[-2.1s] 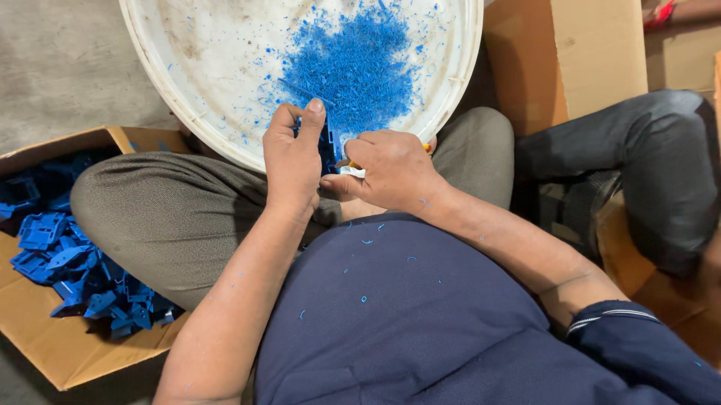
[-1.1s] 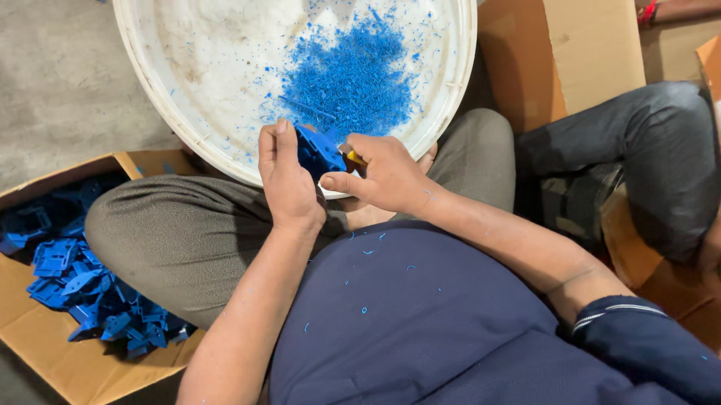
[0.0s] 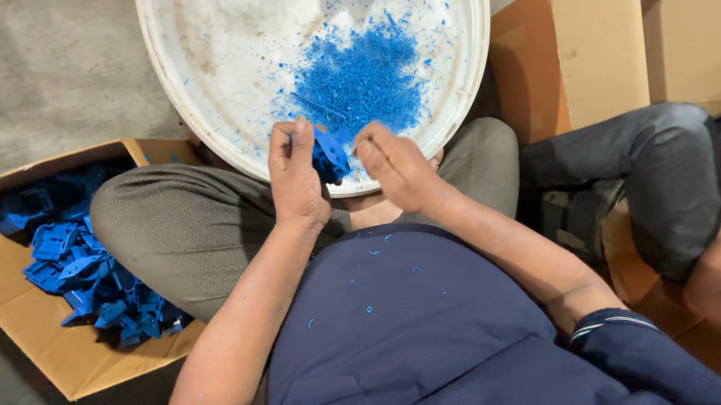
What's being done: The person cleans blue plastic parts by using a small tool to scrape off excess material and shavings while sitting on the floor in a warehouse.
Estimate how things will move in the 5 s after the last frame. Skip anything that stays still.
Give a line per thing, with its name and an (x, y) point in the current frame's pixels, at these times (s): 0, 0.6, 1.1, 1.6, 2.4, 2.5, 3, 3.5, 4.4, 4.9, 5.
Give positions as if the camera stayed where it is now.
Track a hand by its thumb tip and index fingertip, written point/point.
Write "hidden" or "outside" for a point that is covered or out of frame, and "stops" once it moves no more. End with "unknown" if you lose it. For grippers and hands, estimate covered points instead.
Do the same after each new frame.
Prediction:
yellow utility knife: (370, 153) (364, 150) (375, 163) (376, 153) (372, 166) (374, 159) (363, 157) (362, 158) (360, 157) (360, 163) (362, 168)
left hand: (301, 124)/(307, 138) (315, 123)/(315, 136) (303, 116)/(305, 129) (326, 124)/(320, 135) (300, 123)/(300, 134) (296, 119)/(301, 135) (303, 122)/(307, 140) (307, 117)/(308, 135) (290, 118)/(302, 138) stops
right hand: (361, 146)/(360, 154) (348, 146)/(359, 146) (356, 166)/(365, 161) (347, 163)/(368, 150) (351, 167)/(355, 166) (350, 178)/(356, 153) (333, 187)/(358, 158) (331, 192)/(356, 159) (333, 186)/(359, 160) (341, 178)/(361, 165) (339, 179)/(360, 172)

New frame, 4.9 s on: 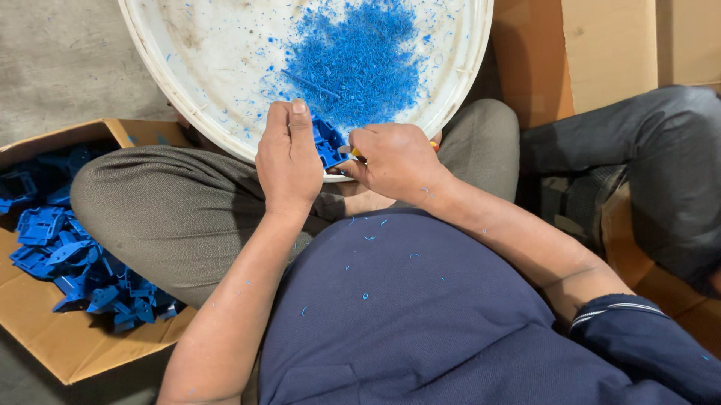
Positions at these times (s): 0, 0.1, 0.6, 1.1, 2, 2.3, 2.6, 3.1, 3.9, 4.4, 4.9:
blue plastic housing part: (326, 143) (326, 143) (322, 135) (335, 114) (227, 118) (221, 124) (190, 115) (197, 138) (208, 135) (244, 154) (270, 159)
yellow utility knife: (362, 151) (363, 156) (377, 135) (363, 97) (400, 163) (410, 142) (300, 308) (310, 311) (300, 235) (355, 165) (317, 170)
left hand: (297, 104)/(303, 118) (296, 102)/(301, 116) (288, 103)/(297, 110) (312, 87)/(323, 91) (202, 112)/(203, 119) (195, 114)/(200, 123) (162, 114)/(168, 130) (160, 128)/(173, 140) (172, 125)/(185, 137) (200, 134)/(215, 138) (246, 136)/(238, 153)
right hand: (342, 166)/(363, 154) (339, 167)/(362, 161) (351, 148)/(358, 144) (344, 112)/(354, 106) (380, 189)/(372, 148) (327, 210)/(324, 175) (318, 336)/(302, 315) (324, 326)/(308, 318) (307, 252)/(309, 233) (353, 148)/(322, 144) (333, 191)/(324, 169)

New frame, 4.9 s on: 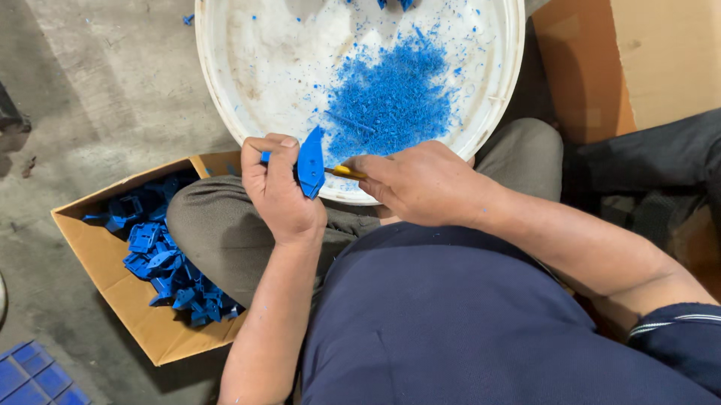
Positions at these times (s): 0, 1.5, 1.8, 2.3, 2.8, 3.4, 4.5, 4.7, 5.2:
yellow utility knife: (349, 172) (350, 184) (345, 185) (351, 183) (356, 179) (359, 154) (353, 174) (353, 163) (356, 168)
left hand: (289, 144)/(283, 159) (288, 149)/(284, 163) (289, 148)/(285, 162) (291, 147)/(289, 162) (292, 149)/(287, 159) (307, 150)/(292, 136) (296, 147)/(291, 160) (298, 147)/(296, 158) (300, 142)/(298, 158)
right hand: (363, 190)/(356, 172) (368, 199)/(350, 174) (363, 203)/(344, 170) (367, 201)/(356, 173) (370, 191)/(359, 174) (368, 171)/(350, 145) (371, 190)/(349, 165) (373, 182)/(358, 160) (370, 184)/(357, 160)

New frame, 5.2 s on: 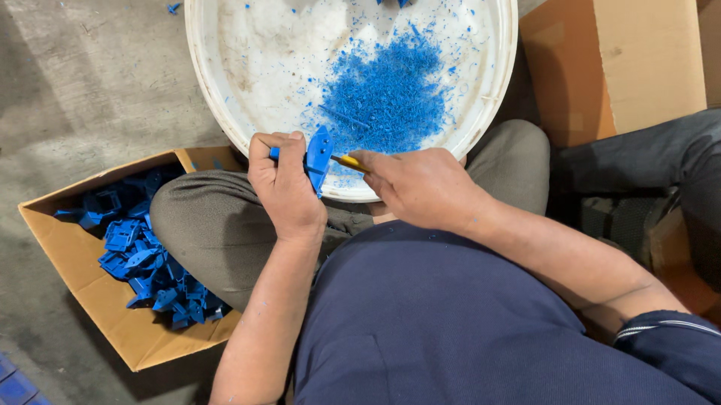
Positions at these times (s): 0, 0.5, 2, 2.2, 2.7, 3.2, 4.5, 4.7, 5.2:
blue plastic housing part: (317, 160) (317, 159) (308, 159) (334, 162) (359, 155) (332, 170) (358, 190) stops
yellow utility knife: (353, 163) (355, 161) (363, 152) (370, 135) (390, 115) (389, 171) (381, 184) (379, 193) (379, 179)
left hand: (295, 135)/(293, 152) (294, 132)/(295, 154) (284, 132)/(286, 152) (313, 138)/(315, 143) (399, 175)/(359, 132) (369, 201)/(338, 147) (398, 202)/(365, 168) (395, 204)/(368, 174) (401, 194)/(362, 164)
right hand: (367, 179)/(353, 155) (371, 177)/(357, 153) (371, 168)/(375, 165) (363, 157)/(359, 152) (385, 139)/(370, 144) (402, 177)/(387, 159) (392, 193)/(389, 178) (395, 202)/(387, 184) (393, 189)/(386, 176)

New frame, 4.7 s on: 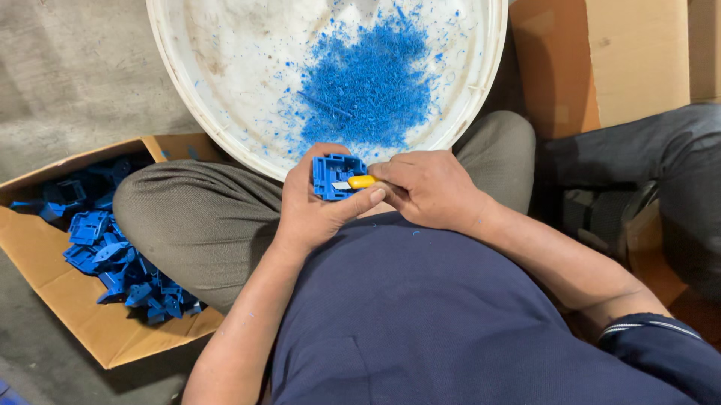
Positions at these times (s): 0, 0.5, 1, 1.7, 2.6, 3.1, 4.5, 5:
blue plastic housing part: (338, 177) (339, 174) (334, 183) (339, 184) (336, 183) (340, 184) (347, 190) (342, 180)
yellow utility knife: (362, 181) (362, 167) (370, 181) (370, 181) (371, 179) (369, 182) (371, 181) (366, 167)
right hand: (378, 192)/(370, 172) (376, 178)/(369, 164) (379, 188)/(377, 174) (375, 190)/(377, 174) (382, 183)/(379, 175) (378, 189)/(379, 176) (378, 183)/(382, 179) (382, 177)/(368, 150)

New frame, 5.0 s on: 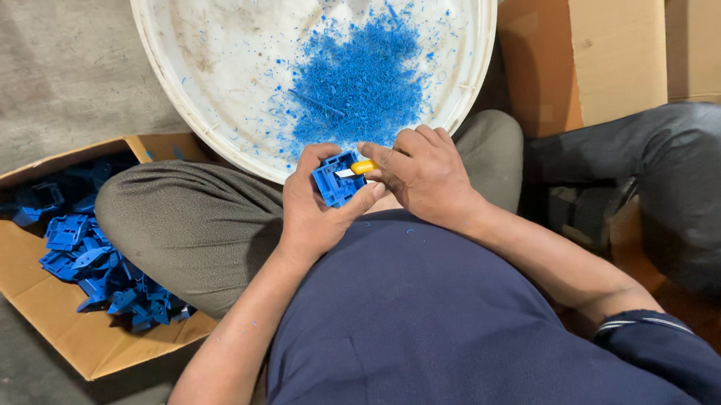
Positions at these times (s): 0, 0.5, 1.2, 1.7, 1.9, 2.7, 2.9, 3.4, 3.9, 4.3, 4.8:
yellow utility knife: (363, 166) (361, 172) (362, 181) (367, 169) (368, 168) (369, 177) (368, 176) (367, 175) (366, 184) (369, 186) (381, 172)
left hand: (380, 191)/(341, 156) (383, 193)/(342, 155) (381, 190)/(349, 157) (379, 186)/(340, 154) (378, 186)/(339, 155) (376, 197)/(343, 156) (376, 196)/(342, 156) (376, 195)/(343, 157) (374, 199)/(354, 166) (373, 203)/(357, 166) (373, 206)/(352, 158)
right hand: (378, 176)/(365, 149) (372, 173)/(370, 175) (379, 183)/(372, 180) (376, 174)/(370, 171) (375, 172)/(368, 167) (376, 186)/(372, 168) (376, 184)/(372, 164) (376, 185)/(370, 165) (374, 185)/(379, 186) (375, 192)/(377, 183) (385, 176)/(377, 167)

